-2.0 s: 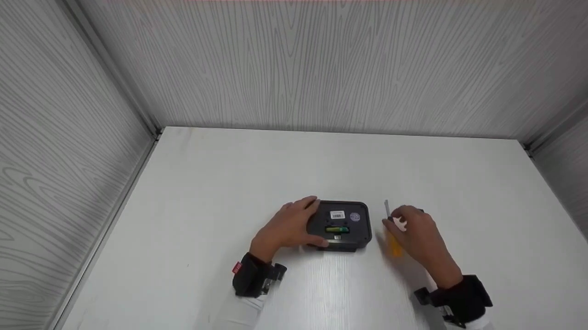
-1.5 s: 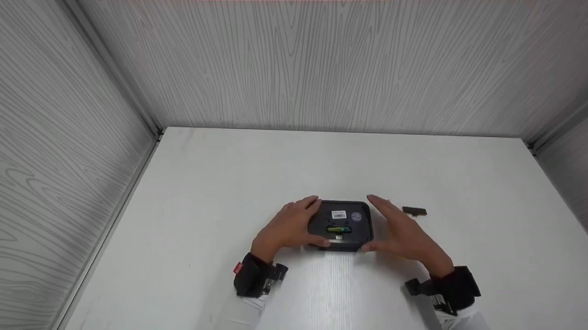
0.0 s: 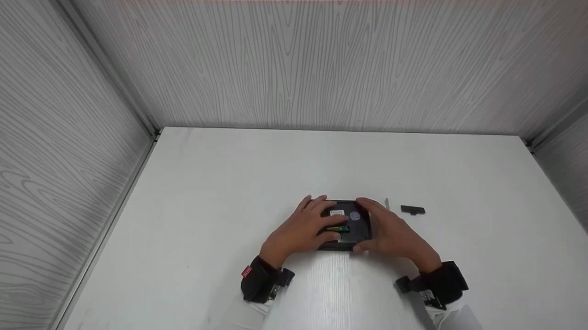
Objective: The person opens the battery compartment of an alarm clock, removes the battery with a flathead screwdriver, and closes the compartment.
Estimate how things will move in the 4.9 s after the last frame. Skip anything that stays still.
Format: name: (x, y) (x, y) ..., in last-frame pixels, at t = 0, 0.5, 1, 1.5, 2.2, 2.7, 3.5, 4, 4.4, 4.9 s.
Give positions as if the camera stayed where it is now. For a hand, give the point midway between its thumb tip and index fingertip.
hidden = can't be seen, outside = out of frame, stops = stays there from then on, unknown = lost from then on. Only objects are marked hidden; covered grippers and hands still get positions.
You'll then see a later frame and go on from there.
green battery: (337, 229) (337, 230) (336, 230) (336, 231) (335, 227) (328, 219) (311, 209) (300, 203) (290, 205) (276, 213)
left hand: (340, 223) (342, 226) (341, 228) (338, 225) (335, 220) (328, 215) (311, 203) (299, 198) (288, 200) (273, 209)

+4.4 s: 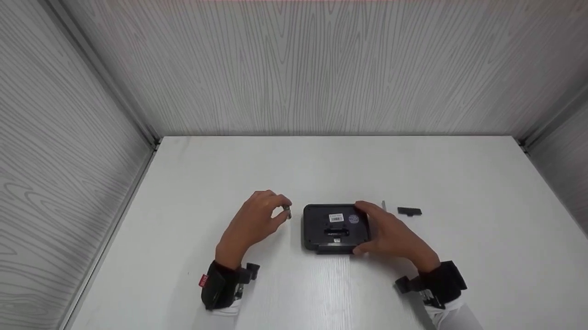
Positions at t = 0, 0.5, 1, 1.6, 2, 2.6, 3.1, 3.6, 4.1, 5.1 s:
green battery: (287, 211) (274, 219) (267, 225) (263, 228) stops
left hand: (285, 206) (272, 215) (264, 221) (255, 225) (254, 227) (254, 227) (256, 224) (279, 218) (309, 221) (319, 222)

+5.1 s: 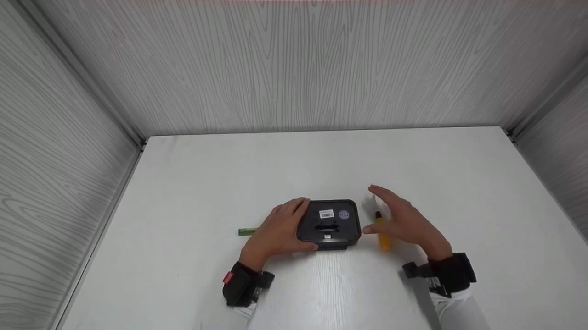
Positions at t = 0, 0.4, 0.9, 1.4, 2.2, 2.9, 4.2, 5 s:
small black battery cover: (399, 204) (399, 204) (399, 204) (400, 206) (401, 204) (371, 202) (323, 227) (324, 226)
right hand: (362, 204) (384, 200) (397, 202) (397, 206) (400, 203) (372, 203) (325, 229) (323, 229)

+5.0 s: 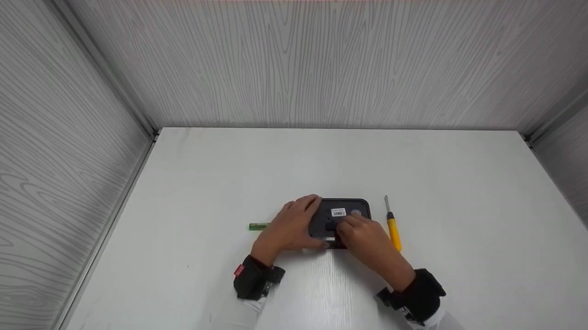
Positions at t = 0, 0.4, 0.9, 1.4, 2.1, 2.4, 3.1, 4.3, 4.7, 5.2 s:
right hand: (335, 227) (336, 226) (336, 228) (336, 226) (337, 226) (336, 229) (340, 222) (355, 219) (357, 217) (361, 210)

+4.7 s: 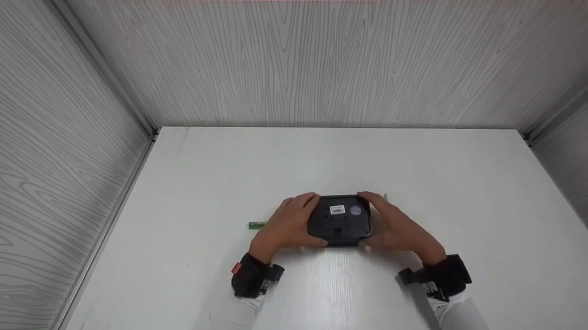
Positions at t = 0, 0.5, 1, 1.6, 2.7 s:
left hand: (319, 214) (321, 211) (324, 210) (338, 211) (338, 207)

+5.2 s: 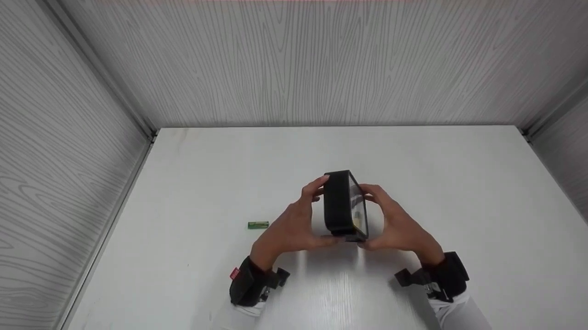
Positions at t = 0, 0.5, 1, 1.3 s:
right hand: (352, 210) (359, 205) stops

